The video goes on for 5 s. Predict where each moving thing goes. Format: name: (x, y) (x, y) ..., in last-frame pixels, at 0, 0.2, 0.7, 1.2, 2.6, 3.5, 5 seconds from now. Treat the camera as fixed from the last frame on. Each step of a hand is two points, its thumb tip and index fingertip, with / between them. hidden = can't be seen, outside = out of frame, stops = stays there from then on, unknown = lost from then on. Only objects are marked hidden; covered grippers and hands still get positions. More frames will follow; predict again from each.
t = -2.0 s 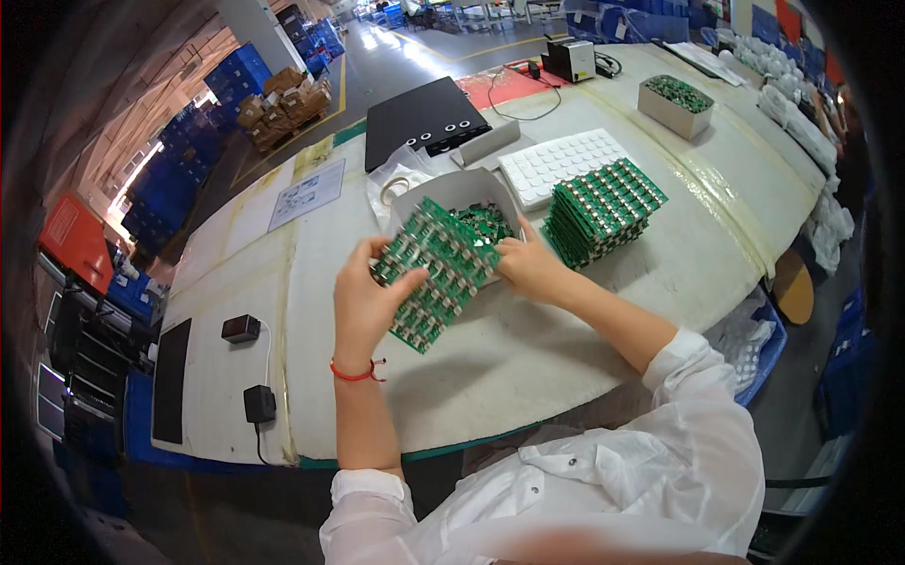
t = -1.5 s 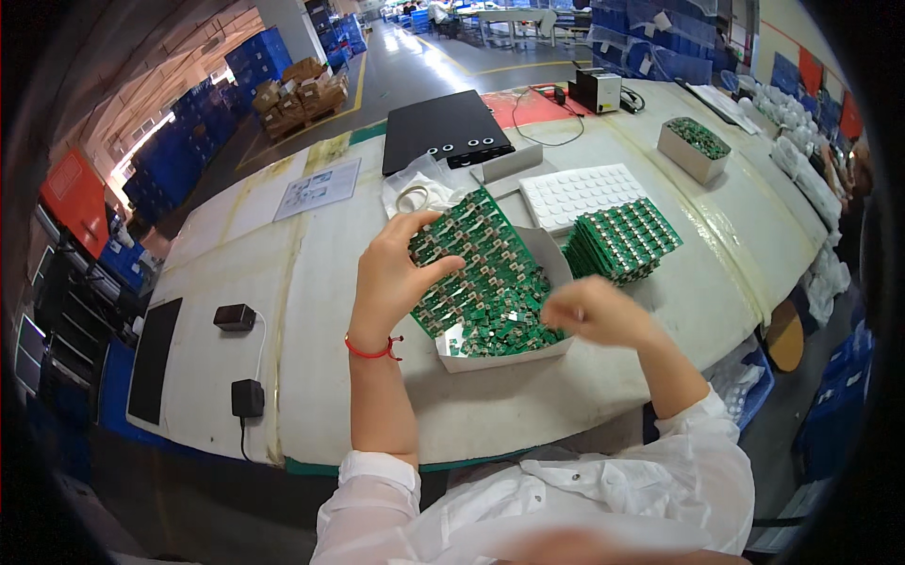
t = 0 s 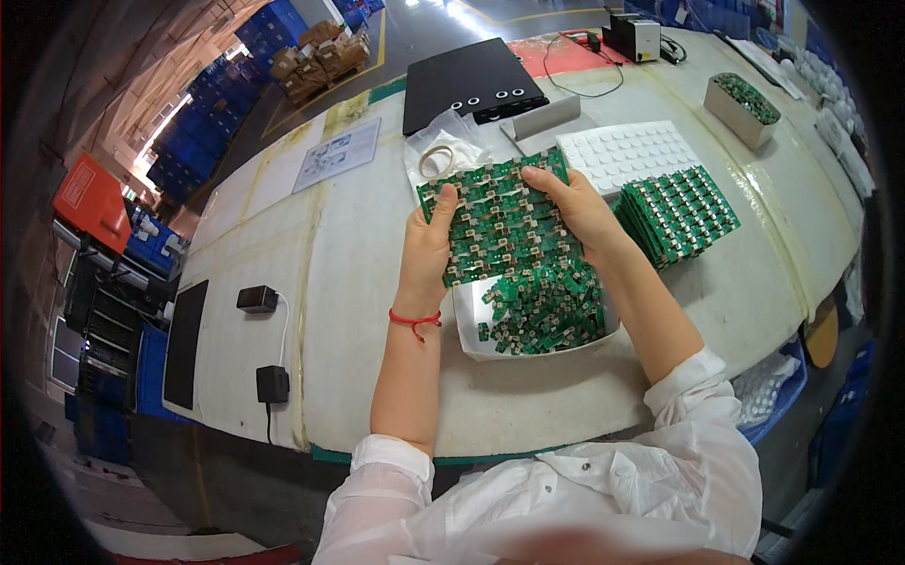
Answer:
green circuit board panel: (505, 220) (499, 218) (503, 221) (506, 207) (559, 178) (540, 170) (515, 207)
left hand: (446, 186)/(472, 193) (451, 188)/(470, 200) (452, 189)/(481, 189) (461, 193)/(488, 190) (476, 211)/(451, 210) (516, 208)/(521, 227) (477, 203)/(504, 219)
right hand: (524, 168)/(518, 184) (521, 169)/(520, 182) (524, 166)/(516, 189) (533, 159)/(527, 175) (556, 153)/(548, 161) (537, 163)/(545, 154) (514, 189)/(501, 205)

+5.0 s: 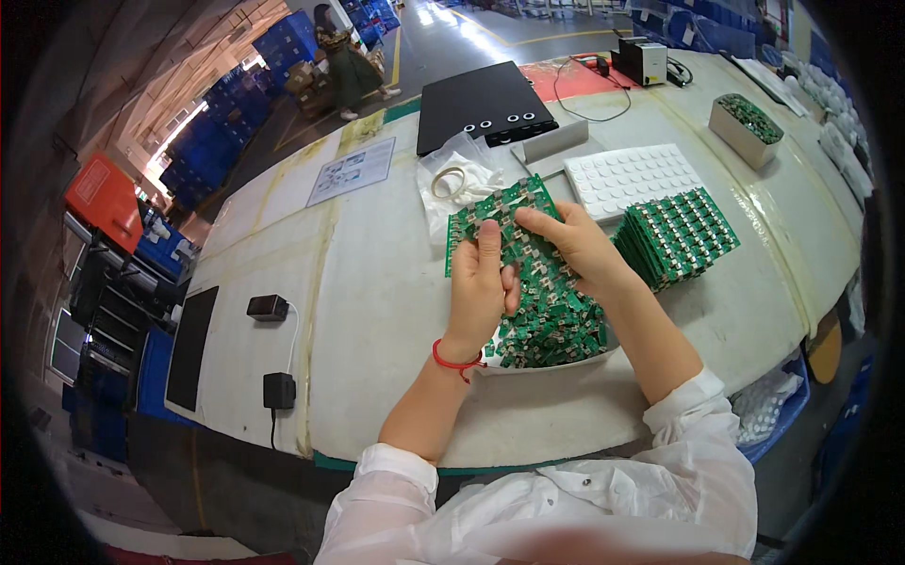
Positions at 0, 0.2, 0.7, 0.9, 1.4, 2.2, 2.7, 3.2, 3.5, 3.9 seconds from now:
green circuit board panel: (520, 226) (533, 216) (536, 229) (527, 232) (551, 250) (589, 255) (539, 244) (538, 248) (567, 235) (548, 237)
left hand: (484, 221)/(510, 237) (512, 231)/(529, 247) (476, 215)/(495, 240) (472, 213)/(491, 235) (507, 229)/(516, 243) (551, 288)/(549, 284) (508, 234)/(516, 256) (501, 223)/(516, 250) (522, 237)/(530, 270) (533, 236)/(537, 261)
right hand: (519, 209)/(506, 224) (532, 193)/(519, 206) (540, 193)/(521, 211) (536, 186)/(508, 207) (538, 208)/(525, 226) (553, 214)/(551, 230) (533, 200)/(543, 223) (536, 189)/(512, 223) (549, 176)/(546, 205) (531, 190)/(532, 223)

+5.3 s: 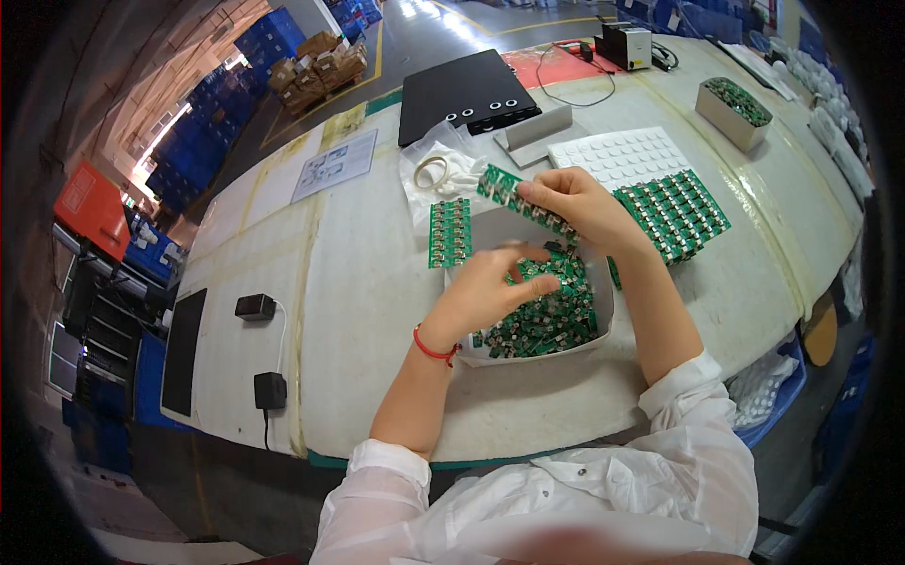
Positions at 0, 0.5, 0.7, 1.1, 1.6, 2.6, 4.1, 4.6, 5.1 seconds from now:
green circuit board panel: (526, 202) (493, 206) (494, 198) (512, 221) (506, 256) (501, 252) (490, 230) (482, 242) hidden
left hand: (552, 270)/(537, 252) (467, 206)/(467, 198) (462, 207)/(463, 201) (496, 242)/(506, 216) (502, 229)/(512, 242) (490, 208)/(517, 237) (477, 210)/(498, 230) (468, 207)/(490, 246) (490, 218)/(494, 247)
right hand: (519, 184)/(527, 211) (538, 159)/(525, 194) (525, 176)/(516, 194) (526, 196)/(535, 206) (511, 201)/(510, 227) (503, 217)/(511, 240) (493, 202)/(491, 222) (504, 253)/(513, 268) (504, 215)/(513, 236)

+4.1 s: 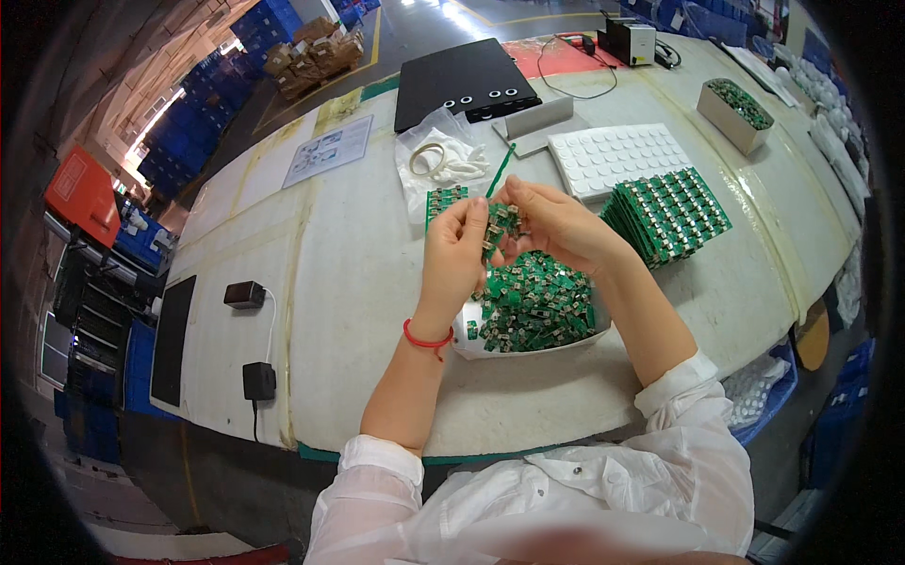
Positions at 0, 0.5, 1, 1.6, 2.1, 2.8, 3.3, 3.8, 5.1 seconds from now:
narrow green circuit board section: (443, 209) (443, 209) (443, 209) (443, 209) (443, 209) (453, 222) (440, 179) (466, 183) (489, 185)
thin green circuit board edge strip: (499, 172) (500, 170) (511, 174) (496, 161) (505, 170) (558, 164) (519, 182) (546, 164) (549, 171)
left hand: (482, 197)/(502, 220) (473, 194)/(494, 236) (495, 206)/(497, 237) (488, 200)/(498, 231) (486, 204)/(496, 235) (466, 210)/(452, 210) (444, 189)/(432, 181) (466, 194)/(473, 183) (498, 201)/(501, 196)
right hand: (500, 190)/(496, 210) (510, 243)/(517, 259) (511, 204)/(518, 226) (515, 192)/(513, 223) (517, 201)/(520, 227) (553, 145)/(542, 179) (503, 185)/(505, 201) (523, 176)/(510, 199) (519, 178)/(524, 212)

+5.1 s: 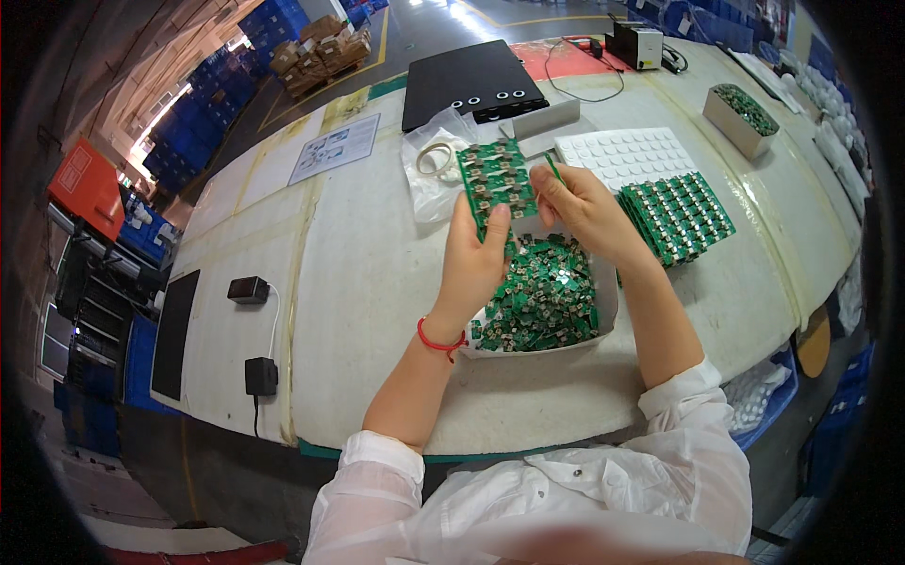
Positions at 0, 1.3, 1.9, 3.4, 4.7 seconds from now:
narrow green circuit board section: (496, 185) (484, 225) (500, 258) (495, 244) (499, 234)
thin green circuit board edge strip: (556, 172) (565, 179) (575, 171) (561, 180) (570, 177)
left hand: (505, 202)/(507, 196) (453, 192)/(491, 227) (472, 196)/(522, 225) (491, 199)/(509, 231) (490, 202)/(509, 224)
right hand: (526, 179)/(530, 213) (519, 195)/(536, 229) (530, 191)/(525, 222) (522, 203)/(516, 212) (518, 208)/(517, 215)

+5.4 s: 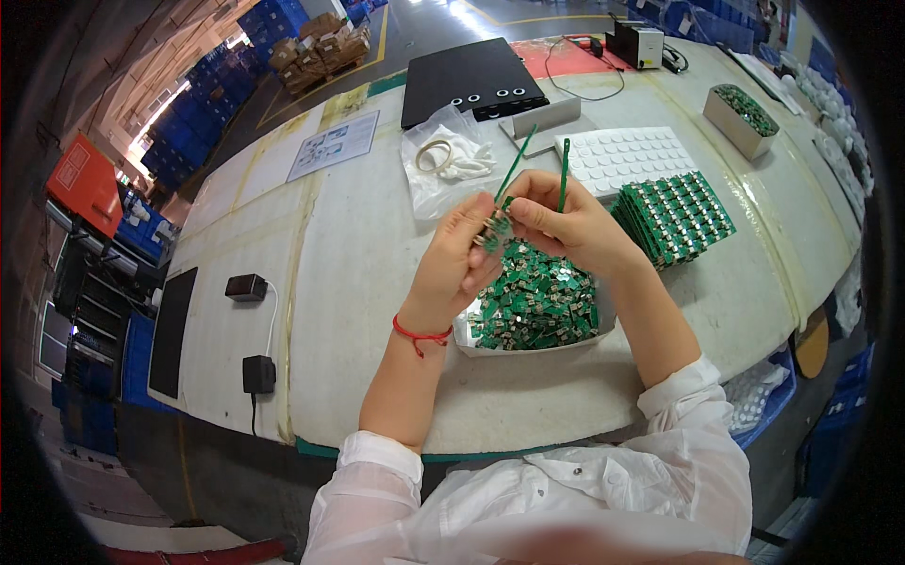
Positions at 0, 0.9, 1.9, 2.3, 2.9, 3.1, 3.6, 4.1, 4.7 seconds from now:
white cardboard box of small circuit boards: (534, 290) (534, 290) (534, 290) (534, 290) (534, 290) (534, 290) (534, 290) (534, 290) (536, 265)
thin green circuit board edge strip: (564, 177) (540, 194) (571, 188) (557, 207) (523, 175) (532, 158) hidden hidden hidden
thin green circuit board edge strip: (515, 164) (489, 155) (466, 168) (449, 175) (488, 179) (551, 155) hidden hidden hidden
left hand: (482, 194)/(498, 227) (476, 184)/(497, 226) (490, 216)/(500, 254) (473, 193)/(487, 232) (517, 214)/(515, 242) (551, 237)/(545, 253) (536, 237)/(527, 255) (549, 269)/(540, 268) (586, 315)/(580, 308)
right hand: (514, 204)/(510, 218) (497, 221)/(502, 237) (528, 231)/(520, 249) (520, 236)/(519, 249) (515, 197)/(524, 203) (540, 181)/(541, 207) (820, 317)/(814, 320) (797, 294)/(802, 291) (707, 212)/(719, 215)

